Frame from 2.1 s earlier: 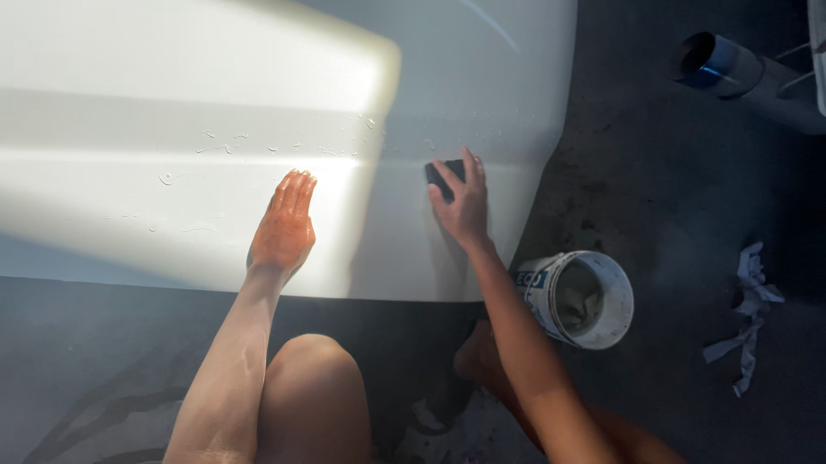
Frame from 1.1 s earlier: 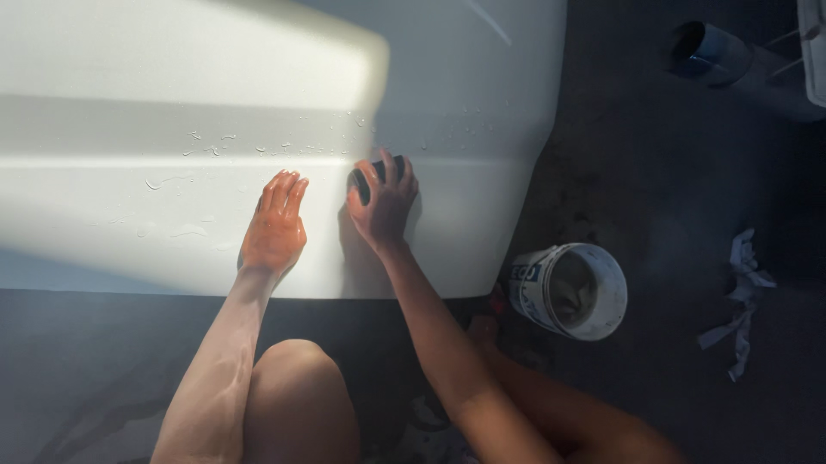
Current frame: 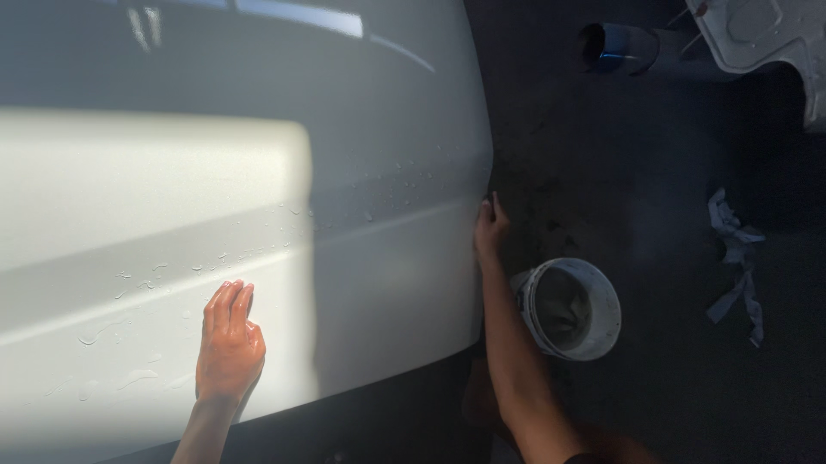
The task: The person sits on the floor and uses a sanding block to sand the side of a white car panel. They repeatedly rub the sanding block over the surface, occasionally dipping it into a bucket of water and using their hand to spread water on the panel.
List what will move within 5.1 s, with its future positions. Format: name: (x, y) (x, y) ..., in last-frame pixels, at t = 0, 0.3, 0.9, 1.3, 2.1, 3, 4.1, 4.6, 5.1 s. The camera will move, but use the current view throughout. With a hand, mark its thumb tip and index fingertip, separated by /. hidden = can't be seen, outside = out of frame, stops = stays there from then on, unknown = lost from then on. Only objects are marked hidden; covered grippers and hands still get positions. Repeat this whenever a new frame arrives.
sanding block wrapped in black sandpaper: (489, 209) (490, 203) (482, 195) (478, 188) (456, 193) (243, 226) (564, 309) (514, 160) (552, 296)
left hand: (246, 326)/(248, 287) (245, 328)/(246, 290) (244, 324)/(246, 285) (246, 324)/(246, 284) (248, 319)/(248, 280) (246, 313)/(238, 273) (250, 314)/(246, 280) (255, 307)/(249, 274) (246, 314)/(243, 280)
right hand: (481, 196)/(488, 185) (481, 189)/(489, 177) (471, 180)/(482, 168) (472, 170)/(484, 160) (434, 188)/(450, 164) (243, 245)/(226, 210) (580, 281)/(560, 269) (541, 151)/(509, 152) (559, 281)/(540, 277)

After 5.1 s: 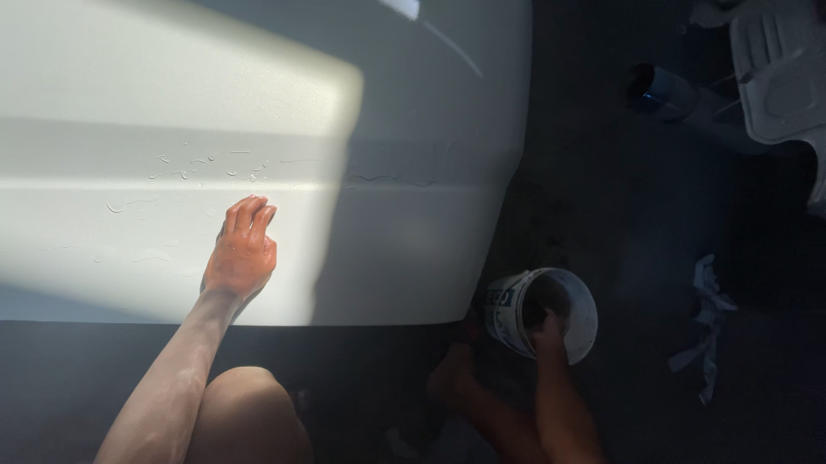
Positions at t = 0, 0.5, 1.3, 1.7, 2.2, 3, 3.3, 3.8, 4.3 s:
sanding block wrapped in black sandpaper: (542, 309) (563, 283) (495, 172) (431, 169) (343, 175) (471, 170) (360, 165) (454, 167) (513, 174)
right hand: (552, 297)/(535, 289) (581, 282)/(568, 262) (470, 170)/(481, 146) (415, 180)/(419, 155) (336, 196)/(331, 166) (443, 172)/(454, 146) (348, 175)/(357, 142) (434, 168)/(454, 145) (504, 167)/(520, 150)

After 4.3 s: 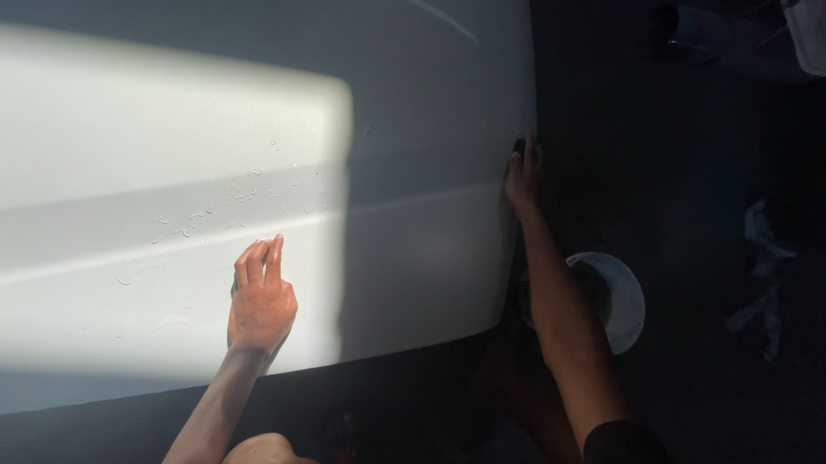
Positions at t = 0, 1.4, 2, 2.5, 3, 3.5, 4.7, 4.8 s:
sanding block wrapped in black sandpaper: (523, 151) (466, 177) (461, 171) (419, 180) (436, 169) (437, 169) (499, 165) (491, 159)
left hand: (279, 284)/(275, 239) (261, 300)/(264, 257) (258, 299)/(260, 258) (264, 292)/(266, 251) (267, 290)/(268, 249) (271, 288)/(268, 245) (283, 274)/(277, 234) (284, 274)/(278, 234)
right hand: (512, 146)/(526, 123) (454, 188)/(469, 158) (445, 185)/(457, 152) (405, 200)/(410, 163) (423, 185)/(433, 151) (423, 177)/(437, 144) (495, 186)/(503, 151) (495, 183)/(494, 148)

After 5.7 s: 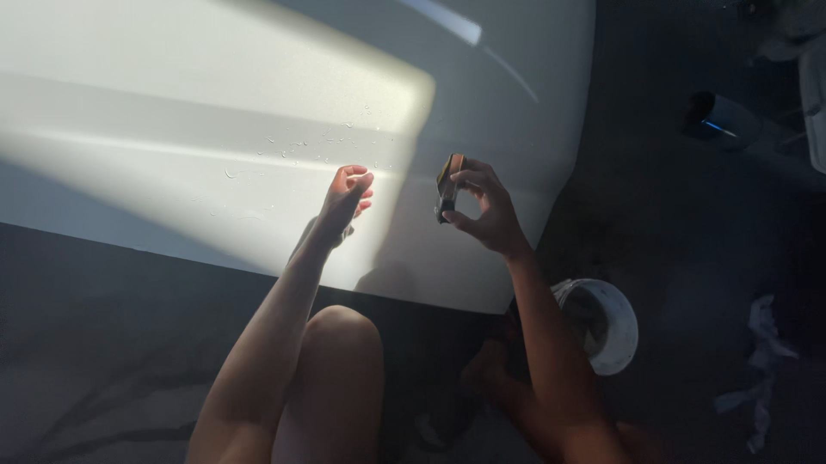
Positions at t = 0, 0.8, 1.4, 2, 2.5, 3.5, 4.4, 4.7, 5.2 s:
sanding block wrapped in black sandpaper: (449, 188) (572, 251) (583, 256) (583, 277) (533, 236) (537, 255) (548, 268) (564, 292) (577, 324)
left hand: (379, 180)/(373, 167) (551, 260)/(553, 250) (577, 270)/(565, 258) (573, 264)/(596, 224) (502, 197)/(520, 184) (500, 207)/(545, 200) (507, 211)/(568, 217) (541, 231)/(594, 246) (577, 329)/(612, 288)
right hand: (444, 219)/(454, 179) (548, 292)/(577, 255) (588, 296)/(594, 243) (602, 270)/(617, 254) (578, 333)/(572, 318) (551, 302)/(555, 295) (577, 299)/(589, 303) (662, 277)/(671, 278) (691, 265)/(720, 255)

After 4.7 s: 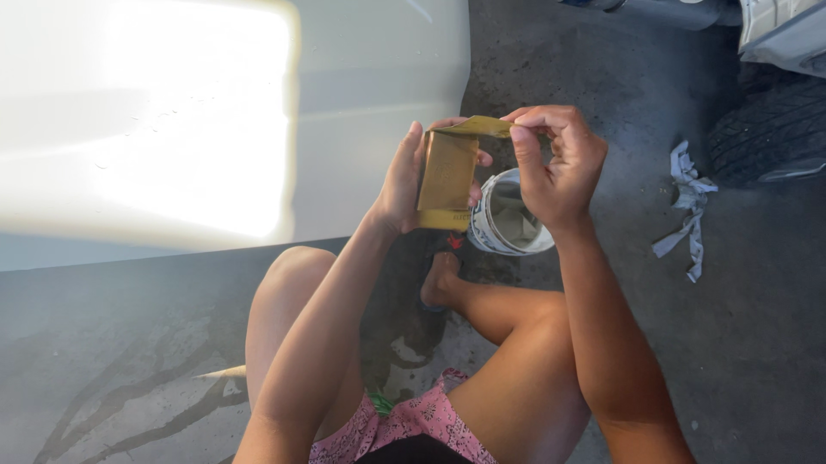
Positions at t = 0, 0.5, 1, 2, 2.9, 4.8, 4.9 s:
sanding block wrapped in black sandpaper: (448, 173) (474, 201) (445, 182) (440, 182) (431, 181) hidden hidden
left hand: (412, 122)/(471, 124) (473, 205)/(496, 159) (440, 171)/(458, 135) (382, 131)/(451, 128) (382, 125)/(443, 130) (534, 227)/(547, 214) (507, 205)/(523, 192)
right hand: (515, 124)/(522, 122) (538, 105)/(561, 89) (442, 222)/(438, 155) (442, 219)/(436, 162) (432, 228)/(426, 161) unknown

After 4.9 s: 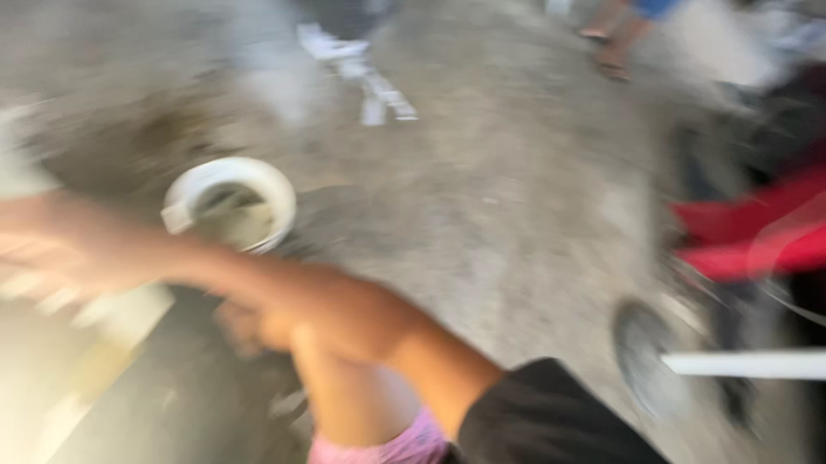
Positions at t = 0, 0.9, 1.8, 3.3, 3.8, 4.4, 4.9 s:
left hand: (120, 266)/(133, 234) outside outside outside outside outside outside
right hand: outside outside outside (6, 327)/(23, 319) outside outside outside

